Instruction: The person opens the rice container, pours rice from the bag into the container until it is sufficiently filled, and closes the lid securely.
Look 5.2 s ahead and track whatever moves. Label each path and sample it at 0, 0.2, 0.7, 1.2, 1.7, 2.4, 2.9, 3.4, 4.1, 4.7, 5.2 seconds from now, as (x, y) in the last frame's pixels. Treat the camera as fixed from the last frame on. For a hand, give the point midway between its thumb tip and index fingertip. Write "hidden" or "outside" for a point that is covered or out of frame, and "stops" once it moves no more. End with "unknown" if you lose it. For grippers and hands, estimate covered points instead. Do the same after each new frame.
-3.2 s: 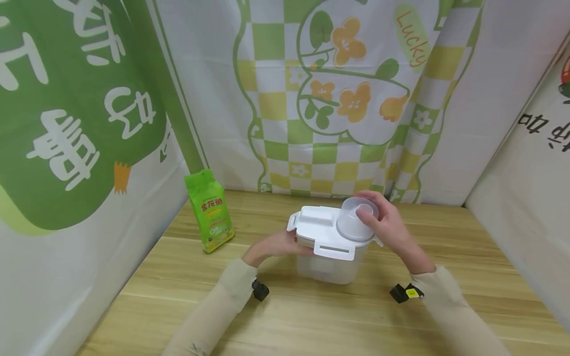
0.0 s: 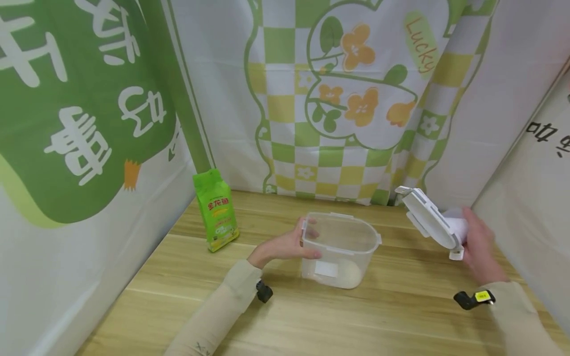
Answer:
white container lid with measuring cup: (435, 222) (440, 226) (451, 231) (452, 234) (451, 238) (447, 243) (445, 245) (442, 244) (456, 246) (451, 247) (451, 247)
right hand: (449, 208) (452, 213) (463, 218) (461, 221) (453, 226) (449, 230) (444, 233) (432, 229) (408, 226) (380, 230) (362, 243)

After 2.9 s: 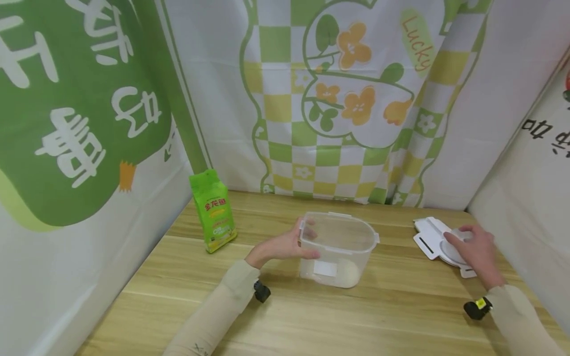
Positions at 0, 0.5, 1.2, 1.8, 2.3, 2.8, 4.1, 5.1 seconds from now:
left hand: (308, 236) (309, 235) (309, 235) (309, 235) (309, 235) (308, 236) (282, 233) (216, 221)
right hand: (441, 231) (430, 227) (406, 225) (378, 229) (360, 242) (347, 242) stops

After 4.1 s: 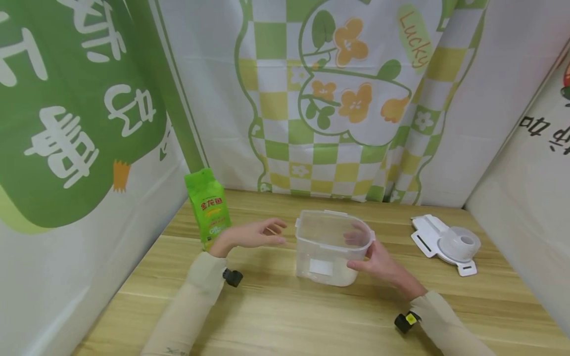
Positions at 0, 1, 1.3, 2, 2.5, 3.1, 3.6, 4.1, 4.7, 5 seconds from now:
green rice bag: (209, 207) (209, 207) (209, 207) (209, 207) (210, 209) (211, 209) (211, 209) (214, 205) (215, 200) (213, 194)
left hand: (279, 232) (212, 220) (184, 217) (187, 194) (206, 208) (215, 228) (212, 226) (218, 224) (219, 217) (219, 209)

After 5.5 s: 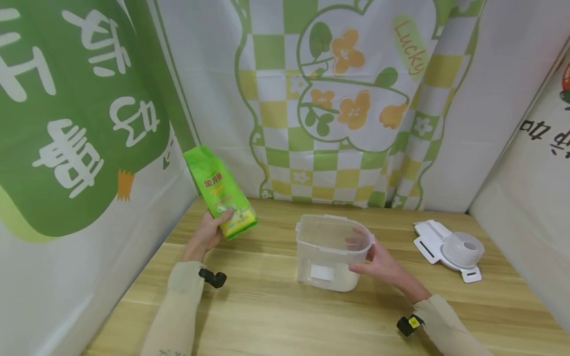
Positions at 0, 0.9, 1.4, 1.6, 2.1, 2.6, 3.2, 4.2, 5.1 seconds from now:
green rice bag: (220, 192) (247, 188) (248, 174) (255, 169) (280, 176) (288, 189) (296, 204) (300, 212) (301, 214)
left hand: (226, 203) (246, 190) (245, 179) (252, 182) (269, 191) (275, 200) (278, 210) (282, 216) (286, 216)

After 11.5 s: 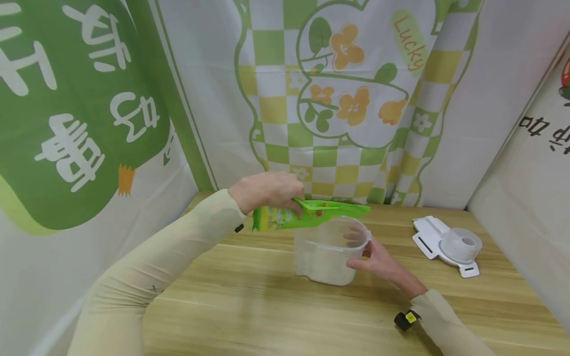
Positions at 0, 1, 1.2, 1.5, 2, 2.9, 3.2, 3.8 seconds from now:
left hand: (288, 216) (293, 215) (290, 216) (287, 215) (291, 212) (294, 205) stops

